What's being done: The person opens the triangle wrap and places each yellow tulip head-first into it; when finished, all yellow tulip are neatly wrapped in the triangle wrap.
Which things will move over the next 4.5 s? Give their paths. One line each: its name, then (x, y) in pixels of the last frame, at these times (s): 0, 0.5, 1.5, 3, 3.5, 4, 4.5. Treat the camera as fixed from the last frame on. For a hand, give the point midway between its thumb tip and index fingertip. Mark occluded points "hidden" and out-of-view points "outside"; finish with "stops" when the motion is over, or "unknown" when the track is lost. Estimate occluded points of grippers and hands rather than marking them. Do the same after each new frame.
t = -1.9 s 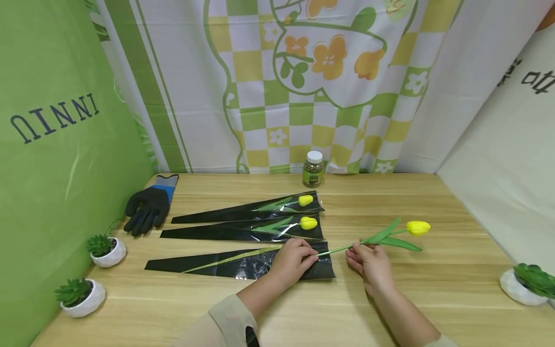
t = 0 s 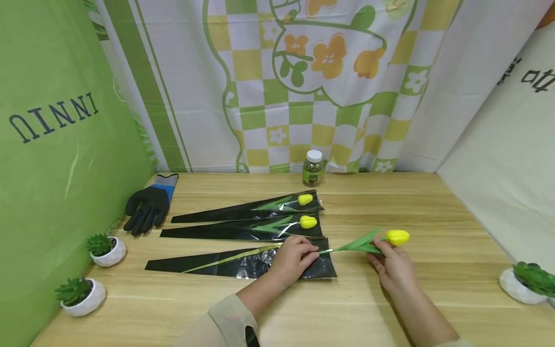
yellow tulip with green stem and leaves: (363, 244) (356, 244) (357, 243) (324, 253) (321, 253) stops
right hand: (378, 236) (373, 237) (391, 231) (350, 251) (340, 252) (333, 252) (328, 253)

